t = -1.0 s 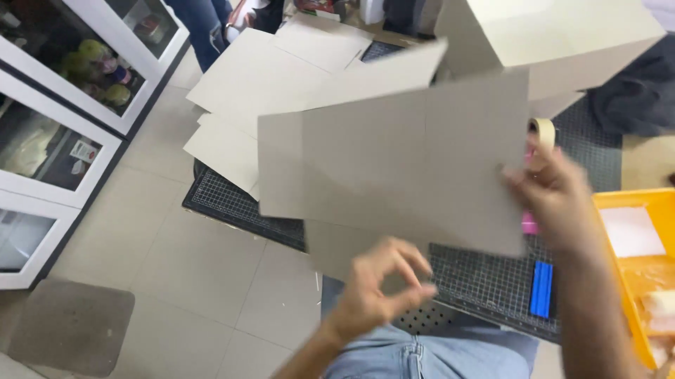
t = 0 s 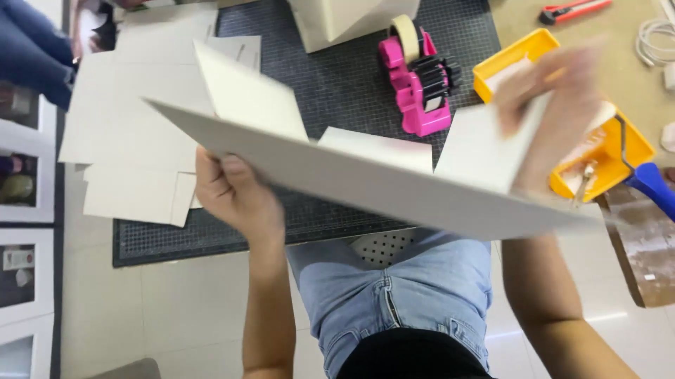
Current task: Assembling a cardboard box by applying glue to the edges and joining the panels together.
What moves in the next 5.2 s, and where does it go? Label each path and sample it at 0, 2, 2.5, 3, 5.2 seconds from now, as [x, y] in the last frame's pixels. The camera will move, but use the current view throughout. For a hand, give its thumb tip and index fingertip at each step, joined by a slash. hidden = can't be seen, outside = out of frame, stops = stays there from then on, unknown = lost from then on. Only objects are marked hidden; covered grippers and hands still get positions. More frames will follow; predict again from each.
grey and white cardboard box blank: [364, 174] [351, 186] [359, 182] [368, 177] hidden
wooden-handled glue brush: [583, 184] [636, 158] [647, 150] [514, 315] [629, 227]
left hand: [229, 158]/[229, 138] [391, 256]/[380, 229] unknown
right hand: [580, 61]/[537, 88] [624, 163]/[622, 163] [639, 154]/[633, 154] [525, 350]/[537, 335] [651, 265]/[636, 251]

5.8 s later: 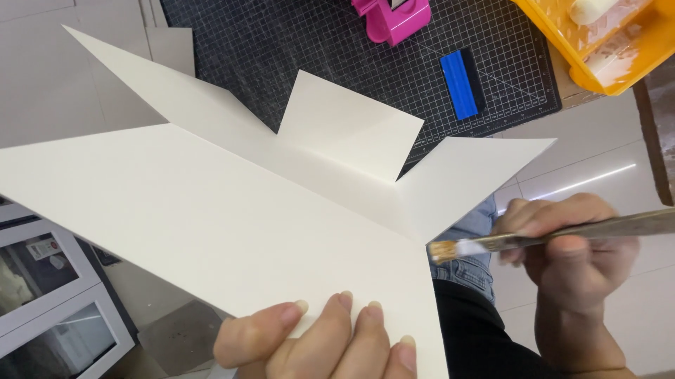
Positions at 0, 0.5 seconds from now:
wooden-handled glue brush: [554, 236] [549, 252]
left hand: [400, 361]/[388, 334] [404, 374]/[396, 338]
right hand: [567, 240]/[529, 229] [566, 259]/[528, 245]

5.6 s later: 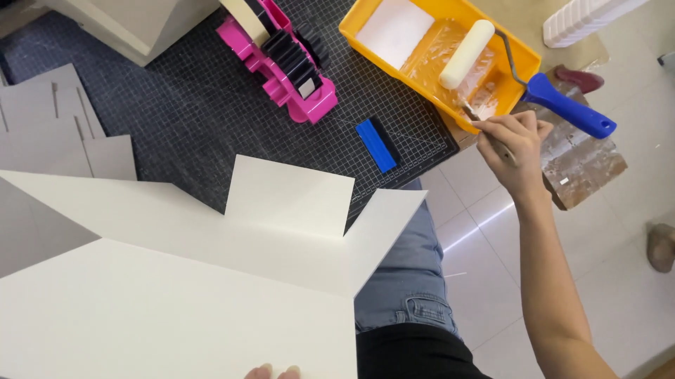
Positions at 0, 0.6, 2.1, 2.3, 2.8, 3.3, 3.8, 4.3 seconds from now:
grey and white cardboard box blank: hidden [250, 277] [278, 220] [277, 220] [283, 215] [283, 221] [280, 203] [255, 211]
wooden-handled glue brush: [491, 137] [464, 162] [360, 143] [359, 142] [361, 142] [361, 143] [578, 102] [522, 96]
right hand: [479, 132]/[474, 126] [470, 164]/[447, 152] [371, 154]/[348, 150] [370, 153]/[347, 149] [372, 154]/[349, 151] [369, 151]/[348, 150] [582, 85]/[574, 91] [507, 87]/[513, 95]

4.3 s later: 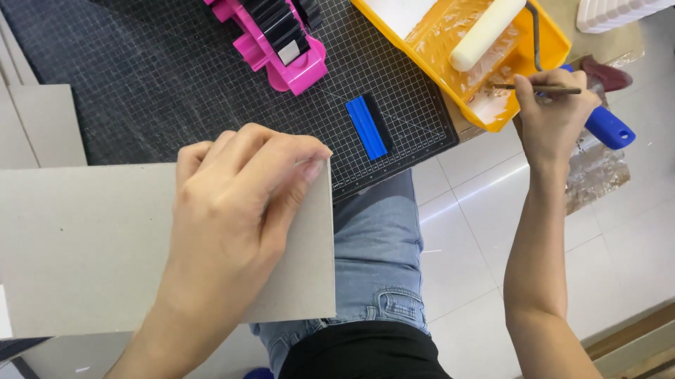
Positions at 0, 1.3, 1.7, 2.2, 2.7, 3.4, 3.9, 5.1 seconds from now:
grey and white cardboard box blank: [163, 247] [185, 251] [188, 250] [186, 249] [186, 250] [178, 250] [171, 242] [186, 249]
wooden-handled glue brush: [536, 88] [432, 276] [434, 276] [431, 263] [429, 230] [439, 126] [540, 88] [448, 287]
left hand: [308, 161]/[323, 163] [314, 158]/[327, 162] [314, 158]/[327, 162] [297, 148]/[308, 130] [293, 150]/[303, 132] [298, 149]/[301, 124] [293, 146]/[304, 123] [300, 150]/[309, 130]
right hand: [521, 75]/[526, 86] [426, 280]/[420, 285] [430, 282]/[425, 287] [426, 269]/[416, 270] [424, 234]/[421, 238] [436, 127]/[424, 110] [521, 72]/[525, 92] [424, 297]/[418, 294]

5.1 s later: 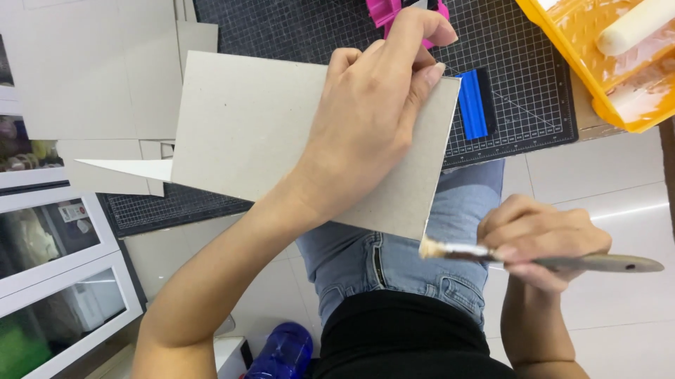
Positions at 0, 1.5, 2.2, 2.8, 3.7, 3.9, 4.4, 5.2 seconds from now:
grey and white cardboard box blank: [306, 142] [303, 143] [302, 142] [306, 141] [296, 140] [303, 154] [299, 229] [261, 234]
wooden-handled glue brush: [538, 258] [570, 171] [557, 200] [548, 248] outside outside [627, 96] [627, 96]
piece of masking tape: [421, 2] [421, 2] [421, 2] [421, 2] [421, 2] [421, 2] [421, 2] [425, 85]
left hand: [430, 69]/[448, 47] [414, 69]/[442, 39] [410, 64]/[441, 37] [412, 61]/[445, 30] [425, 74]/[448, 85] [436, 99]/[462, 99] [450, 237]/[461, 228] [357, 243]/[382, 227]
right hand: [506, 263]/[500, 257] [542, 161]/[522, 145] [538, 197]/[516, 193] [530, 249]/[502, 228] outside [660, 74]/[673, 74] [437, 8]/outside [448, 77]/[458, 83]

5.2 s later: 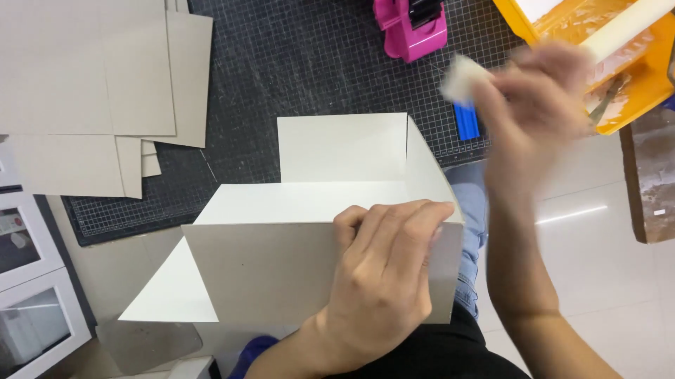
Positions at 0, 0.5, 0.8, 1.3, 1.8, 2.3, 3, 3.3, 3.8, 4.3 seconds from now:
grey and white cardboard box blank: [316, 221] [308, 217] [306, 216] [304, 213] [306, 213] [304, 213] [304, 213] [303, 214] [307, 217] [324, 218]
piece of masking tape: [462, 80] [467, 252] [467, 252] [466, 248] [466, 246] [461, 245] [471, 235] [467, 233] [462, 245] [468, 237]
left hand: [422, 226]/[446, 210] [422, 225]/[459, 209] [415, 226]/[465, 206] [412, 223]/[457, 207] [414, 226]/[457, 210] [442, 214]/[449, 208] [441, 214]/[449, 209] [439, 218]/[448, 206] [431, 219]/[440, 194] [447, 223]/[466, 214]
right hand: [476, 76]/[487, 81] [480, 239]/[494, 243] [478, 234]/[493, 244] [477, 230]/[494, 241] [476, 227]/[497, 246] [474, 225]/[495, 246] [458, 245]/[494, 237] [459, 261]/[508, 200] [453, 251]/[469, 234] [505, 248]/[458, 236]

